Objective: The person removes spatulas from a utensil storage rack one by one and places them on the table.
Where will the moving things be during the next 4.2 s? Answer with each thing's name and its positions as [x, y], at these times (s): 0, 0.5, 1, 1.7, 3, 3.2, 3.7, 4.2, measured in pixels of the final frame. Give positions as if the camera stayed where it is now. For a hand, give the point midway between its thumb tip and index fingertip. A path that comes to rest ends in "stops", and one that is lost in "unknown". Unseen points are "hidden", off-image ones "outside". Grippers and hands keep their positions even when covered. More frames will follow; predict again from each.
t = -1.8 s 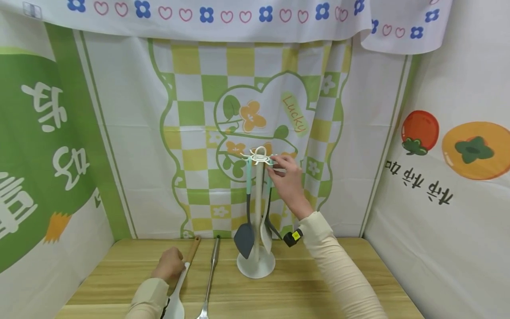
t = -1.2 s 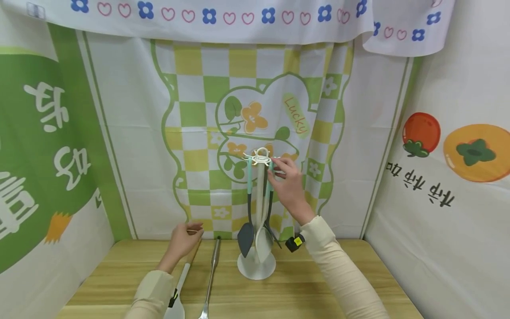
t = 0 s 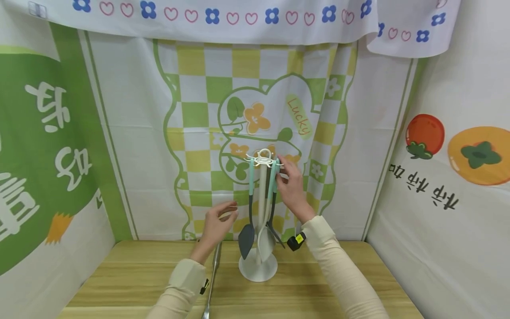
dark angled spatula with mint handle: [251, 214] [251, 214] [250, 215] [249, 221] [240, 216] [239, 217] [233, 221] [223, 223]
left hand: [232, 205] [238, 197] [245, 187] [245, 186] [236, 182] [235, 182] [229, 185] [221, 189]

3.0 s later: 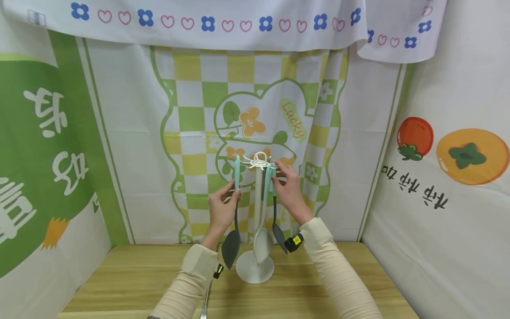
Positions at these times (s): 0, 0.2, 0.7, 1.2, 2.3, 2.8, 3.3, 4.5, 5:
dark angled spatula with mint handle: [236, 218] [236, 219] [229, 223] [220, 224] [204, 237] [198, 242] [194, 246] [180, 249] [170, 250]
left hand: [232, 184] [231, 184] [226, 187] [218, 191] [203, 201] [199, 206] [194, 209] [179, 212] [170, 214]

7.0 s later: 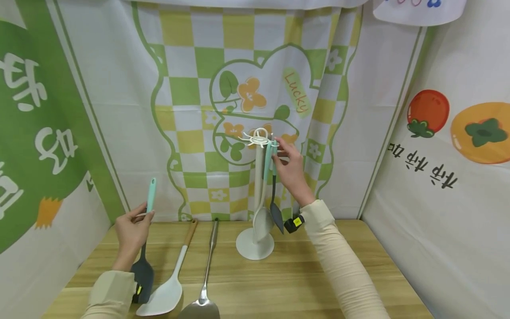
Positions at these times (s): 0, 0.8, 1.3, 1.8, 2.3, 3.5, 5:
dark angled spatula with mint handle: [144, 245] [145, 247] [142, 249] [141, 251] [141, 255] [140, 260] hidden
left hand: [146, 205] [146, 208] [146, 210] [146, 213] [146, 221] [147, 236] unknown

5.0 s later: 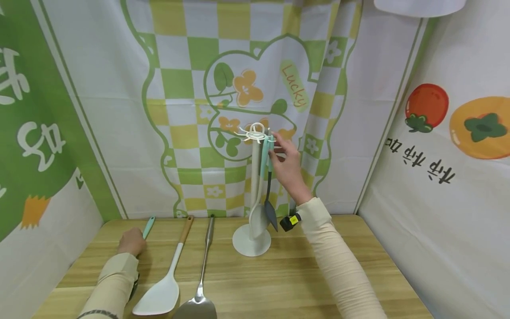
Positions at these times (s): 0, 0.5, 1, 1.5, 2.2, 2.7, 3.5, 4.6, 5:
right hand: [263, 142] [263, 141] [268, 141] [263, 154] [262, 161] [259, 161] [260, 161] [263, 159] [267, 159]

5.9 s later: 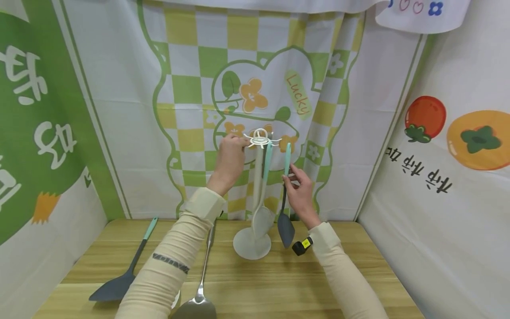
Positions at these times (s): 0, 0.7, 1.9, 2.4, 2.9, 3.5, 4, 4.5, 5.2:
dark square spatula with mint handle: [284, 200] [287, 211] [293, 234] [294, 243] [295, 250] [297, 254] [297, 255] [298, 257] [298, 259]
right hand: [278, 170] [280, 177] [285, 195] [285, 202] [284, 208] [285, 212] [285, 213] [286, 215] [284, 218]

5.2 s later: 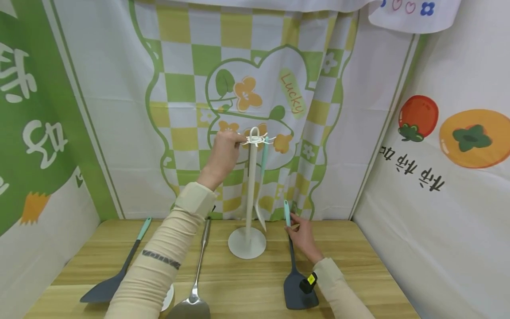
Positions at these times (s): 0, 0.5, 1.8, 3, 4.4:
right hand: [279, 218] [279, 221] [277, 236] [279, 229] [257, 166]

